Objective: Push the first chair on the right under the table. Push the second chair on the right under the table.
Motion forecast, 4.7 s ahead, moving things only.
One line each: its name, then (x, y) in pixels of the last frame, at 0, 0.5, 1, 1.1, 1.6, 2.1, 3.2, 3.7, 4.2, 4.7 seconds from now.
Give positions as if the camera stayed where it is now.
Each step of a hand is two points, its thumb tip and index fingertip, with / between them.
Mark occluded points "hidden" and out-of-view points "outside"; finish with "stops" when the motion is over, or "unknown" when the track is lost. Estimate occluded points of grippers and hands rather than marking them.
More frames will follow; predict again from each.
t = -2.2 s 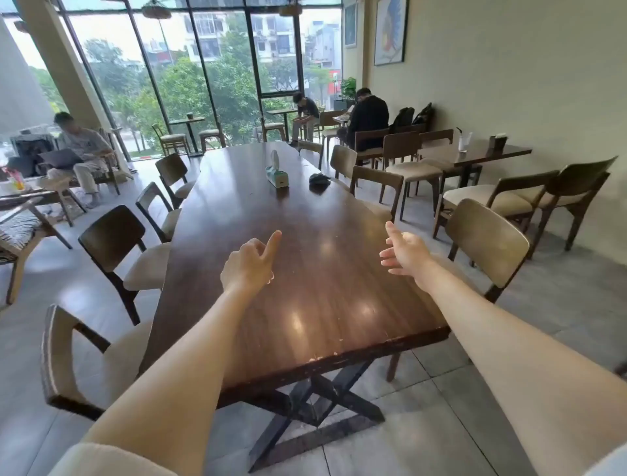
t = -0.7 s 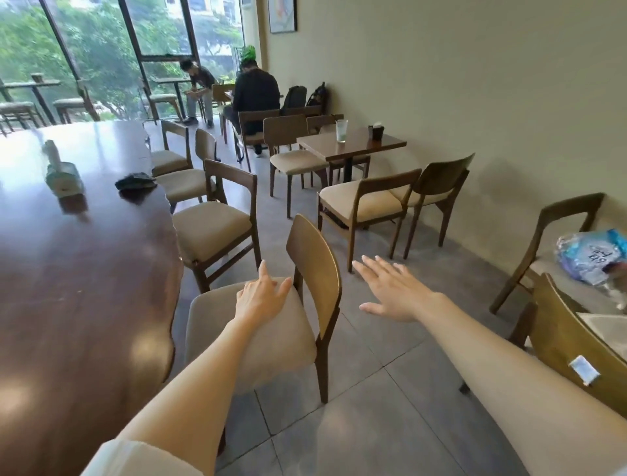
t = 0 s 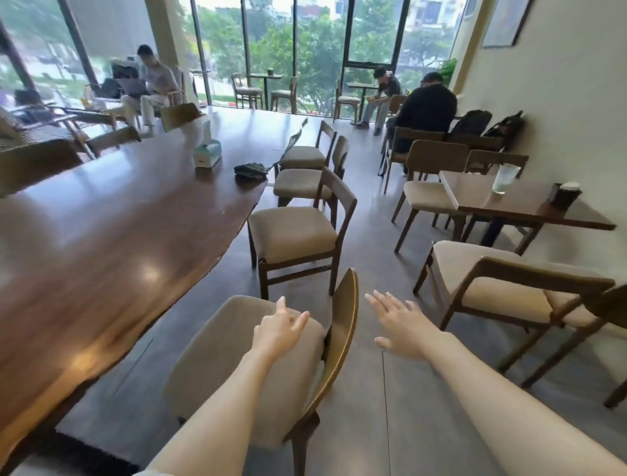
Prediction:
wooden chair with solid curved back and beige seat: (284, 368) (284, 368) (284, 368) (285, 351) (275, 356) (225, 338) (200, 343) (212, 321) (184, 336) (184, 336)
left hand: (305, 310)/(282, 292) (310, 278)/(284, 273) (345, 299)/(314, 307) (365, 310)/(333, 324) (330, 371)/(329, 373) (249, 331)/(243, 327) (182, 320)/(177, 312) (213, 255)/(199, 256) (282, 207)/(268, 200) (338, 182)/(327, 177)
right hand: (373, 336)/(366, 290) (363, 289)/(345, 258) (367, 296)/(342, 281) (362, 292)/(345, 286) (345, 289)/(338, 286) (280, 263)/(276, 259) (225, 246)/(222, 251) (233, 238)/(219, 231) (306, 197)/(294, 181) (365, 180)/(353, 167)

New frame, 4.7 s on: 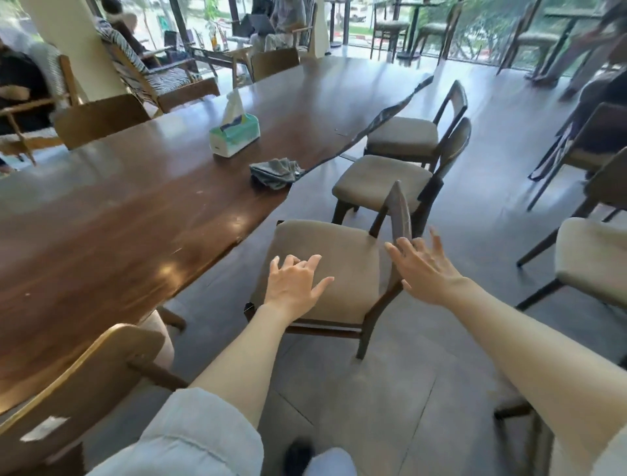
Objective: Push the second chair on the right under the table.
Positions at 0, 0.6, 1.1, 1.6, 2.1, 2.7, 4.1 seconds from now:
wooden chair with open back and beige seat: (333, 275) (333, 275) (333, 275) (327, 271) (284, 262) (272, 267) (257, 263)
left hand: (329, 276)/(317, 253) (391, 211)/(376, 206) (425, 253)/(397, 248) (392, 268)/(383, 256) (304, 259)/(300, 247) (251, 248)/(245, 233) (329, 186)/(309, 161)
right hand: (403, 278)/(386, 239) (434, 212)/(410, 190) (419, 215)/(394, 208) (396, 214)/(389, 215) (331, 210)/(326, 210) (298, 208)/(281, 203) (359, 176)/(337, 154)

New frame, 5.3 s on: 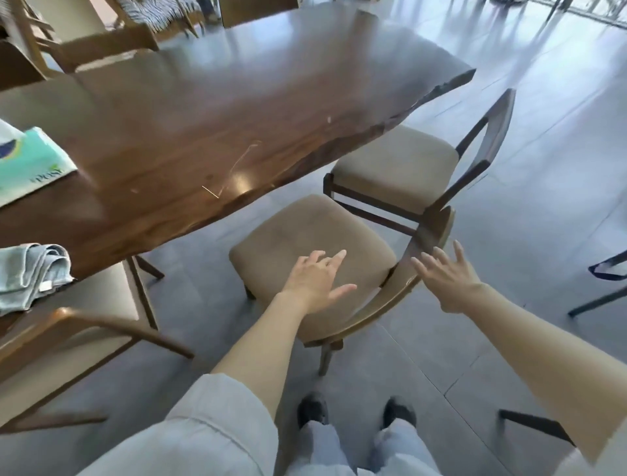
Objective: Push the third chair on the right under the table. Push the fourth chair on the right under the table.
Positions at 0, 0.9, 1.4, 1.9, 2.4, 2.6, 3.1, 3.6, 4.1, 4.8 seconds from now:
wooden chair with solid curved back and beige seat: (328, 270) (310, 251) (282, 235) (257, 236) (260, 221) (286, 205) stops
left hand: (353, 282)/(342, 247) (335, 279)/(330, 274) (266, 240)/(265, 238) (213, 234)/(216, 229) (244, 219)/(231, 203) (268, 195)/(249, 162) (374, 162)/(358, 125) (489, 120)/(471, 96) (525, 120)/(499, 108) (486, 155)/(479, 153)
right hand: (444, 298)/(413, 254) (411, 203)/(404, 211) (337, 176)/(333, 183) (290, 181)/(287, 183) (286, 176)/(279, 168) (309, 176)/(293, 154) (423, 160)/(405, 129) (537, 122)/(510, 103) (560, 106)/(533, 88) (507, 118)/(493, 118)

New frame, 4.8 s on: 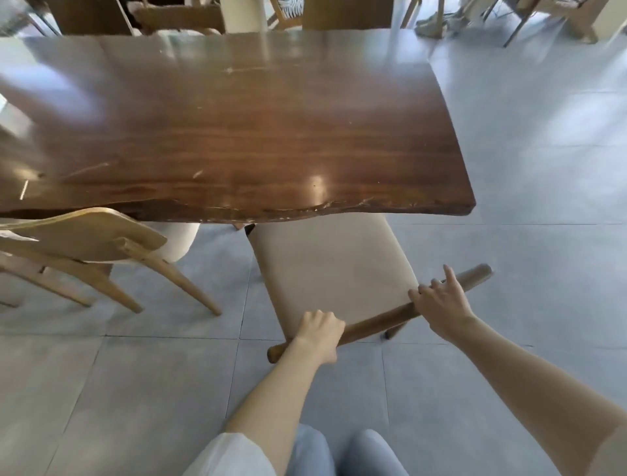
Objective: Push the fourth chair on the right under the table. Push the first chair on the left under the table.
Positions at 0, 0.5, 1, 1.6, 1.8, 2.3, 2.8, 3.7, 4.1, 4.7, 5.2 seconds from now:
wooden chair with open back and beige seat: (343, 280) (311, 257) (292, 242) (285, 239) (285, 237) (300, 97) stops
left hand: (326, 342)/(331, 330) (247, 259)/(256, 248) (226, 246)/(236, 222) (229, 236)/(245, 181) (247, 235)/(256, 177) (343, 149)/(345, 111) (504, 95)/(496, 56) outside outside outside outside
right hand: (432, 309)/(419, 293) (351, 250)/(342, 237) (330, 248)/(323, 221) (327, 222)/(316, 222) (324, 230)/(312, 203) (395, 178)/(404, 134) (554, 89)/(570, 38) outside outside outside outside

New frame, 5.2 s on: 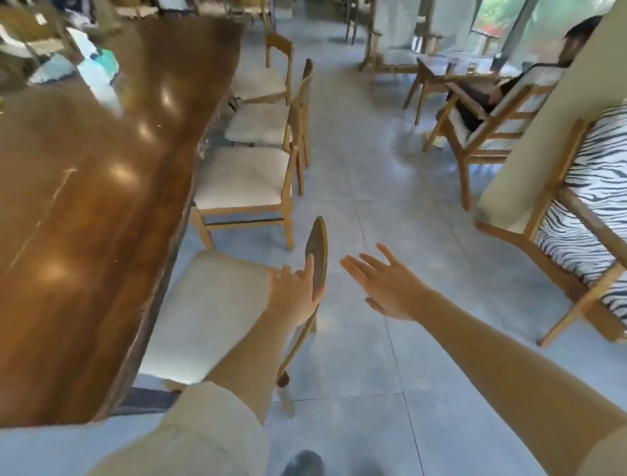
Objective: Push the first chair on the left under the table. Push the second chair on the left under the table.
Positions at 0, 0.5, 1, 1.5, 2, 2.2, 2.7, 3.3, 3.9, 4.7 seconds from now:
wooden chair with solid curved back and beige seat: (230, 319) (230, 319) (262, 307) (237, 289) (203, 280) (198, 276) (205, 266) (195, 274) stops
left hand: (325, 283)/(309, 252) (298, 278)/(271, 261) (314, 315)/(303, 314) (271, 296)/(271, 297) (217, 276)/(204, 272) (203, 271)/(191, 262) (194, 256)/(189, 250) (193, 213)/(169, 204) (266, 152)/(249, 143) (317, 117)/(300, 113)
right hand: (363, 294)/(342, 254) (336, 265)/(310, 241) (332, 251)/(319, 258) (292, 228)/(293, 238) (226, 211)/(230, 216) (211, 203)/(218, 207) (207, 200)/(201, 203) (211, 185)/(187, 176) (298, 128)/(281, 111) (331, 97)/(315, 83)

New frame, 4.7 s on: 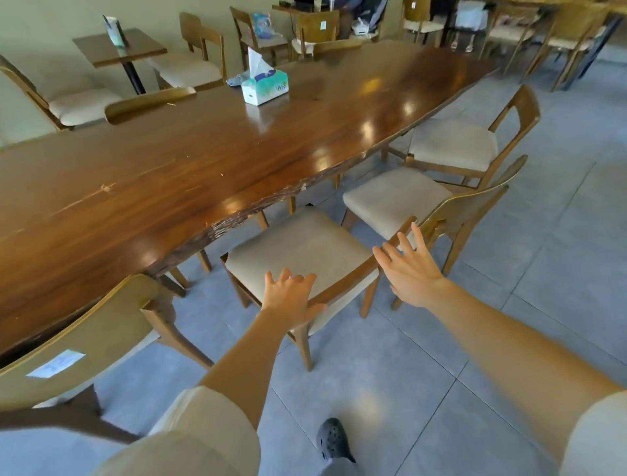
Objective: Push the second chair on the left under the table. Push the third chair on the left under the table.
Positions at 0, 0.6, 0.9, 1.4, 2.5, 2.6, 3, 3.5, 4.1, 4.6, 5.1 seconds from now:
wooden chair with open back and beige seat: (309, 265) (309, 265) (315, 268) (306, 259) (283, 236) (283, 235) (286, 230) (280, 229) stops
wooden chair with solid curved back and beige seat: (416, 204) (416, 204) (416, 204) (416, 204) (416, 204) (416, 204) (416, 204) (416, 204) (416, 204) (416, 204) (412, 216)
left hand: (326, 302)/(315, 273) (351, 293)/(340, 276) (350, 288)/(341, 277) (328, 277)/(319, 264) (263, 228)/(256, 216) (264, 228)/(259, 214) (270, 233)/(261, 212) (272, 221)/(264, 199) (379, 197)/(373, 163) (477, 189)/(465, 164) (470, 203)/(460, 202)
right hand: (391, 279)/(377, 240) (408, 257)/(383, 229) (403, 252)/(382, 238) (373, 233)/(363, 231) (308, 196)/(283, 180) (310, 194)/(286, 176) (308, 195)/(289, 173) (320, 192)/(299, 169) (425, 187)/(410, 163) (502, 197)/(484, 168) (523, 174)/(511, 173)

